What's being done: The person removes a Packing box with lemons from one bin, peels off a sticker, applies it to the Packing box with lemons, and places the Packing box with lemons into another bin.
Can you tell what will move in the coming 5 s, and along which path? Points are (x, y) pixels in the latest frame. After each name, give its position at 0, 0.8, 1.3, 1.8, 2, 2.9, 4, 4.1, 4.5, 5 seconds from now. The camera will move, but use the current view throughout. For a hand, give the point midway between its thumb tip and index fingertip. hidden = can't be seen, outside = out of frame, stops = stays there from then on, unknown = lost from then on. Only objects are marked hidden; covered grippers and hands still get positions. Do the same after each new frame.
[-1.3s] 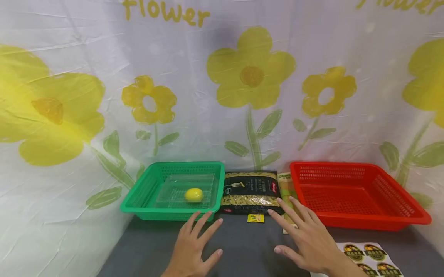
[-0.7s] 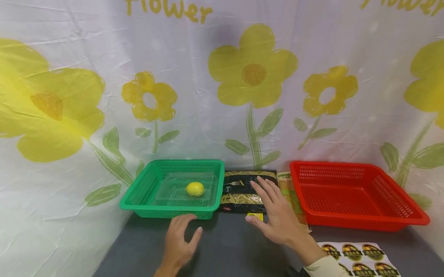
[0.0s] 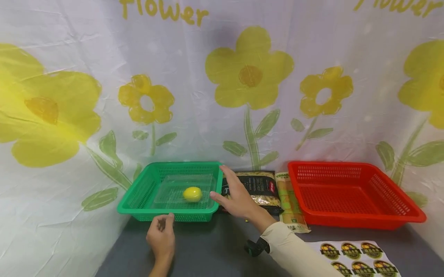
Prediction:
clear plastic box with a lemon: (184, 192) (184, 192) (184, 192) (180, 190) (180, 190) (178, 188) (177, 180) (179, 178) (191, 175) (211, 179)
left hand: (167, 212) (149, 209) (147, 208) (144, 209) stops
right hand: (210, 178) (199, 176) (195, 175) (198, 184) (197, 186) (196, 183) (202, 170) (205, 169) (217, 166) (237, 171)

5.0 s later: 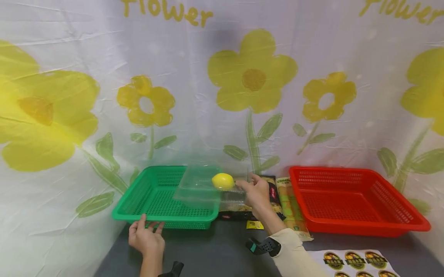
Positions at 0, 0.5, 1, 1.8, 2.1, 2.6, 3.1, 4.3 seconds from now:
clear plastic box with a lemon: (212, 184) (232, 191) (249, 203) (256, 232) (255, 241) stops
left hand: (139, 215) (140, 215) (139, 215) (139, 215) (139, 215) (140, 216) (148, 214) (212, 232)
right hand: (239, 175) (258, 181) (275, 195) (283, 225) (281, 231) (280, 234) (283, 232) (321, 244)

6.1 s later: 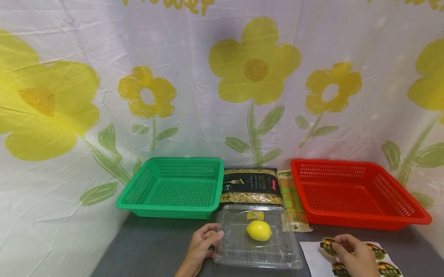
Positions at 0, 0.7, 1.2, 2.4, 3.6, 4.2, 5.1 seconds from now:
round black and yellow fruit sticker: (330, 246) (301, 224) (280, 218) (256, 226) stops
right hand: (324, 240) (296, 216) (277, 212) (251, 220) (252, 218) (285, 199) (383, 219)

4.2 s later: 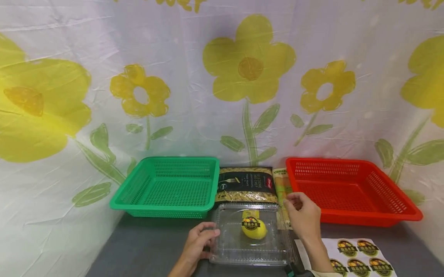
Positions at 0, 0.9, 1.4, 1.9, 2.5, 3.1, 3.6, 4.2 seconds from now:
clear plastic box with a lemon: (250, 234) (250, 234) (255, 233) (267, 226) (298, 192) (319, 179) (332, 179) (333, 188)
round black and yellow fruit sticker: (251, 223) (251, 223) (251, 223) (264, 215) (292, 181) (314, 168) (329, 167) (334, 181)
left hand: (213, 224) (213, 227) (213, 228) (224, 221) (252, 188) (278, 175) (295, 175) (304, 183)
right hand: (280, 198) (376, 216) (370, 213) stops

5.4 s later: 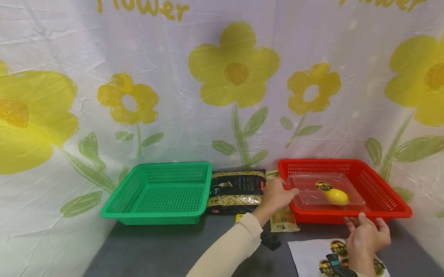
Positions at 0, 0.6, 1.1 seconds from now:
left hand: (286, 190) (268, 198) (237, 210)

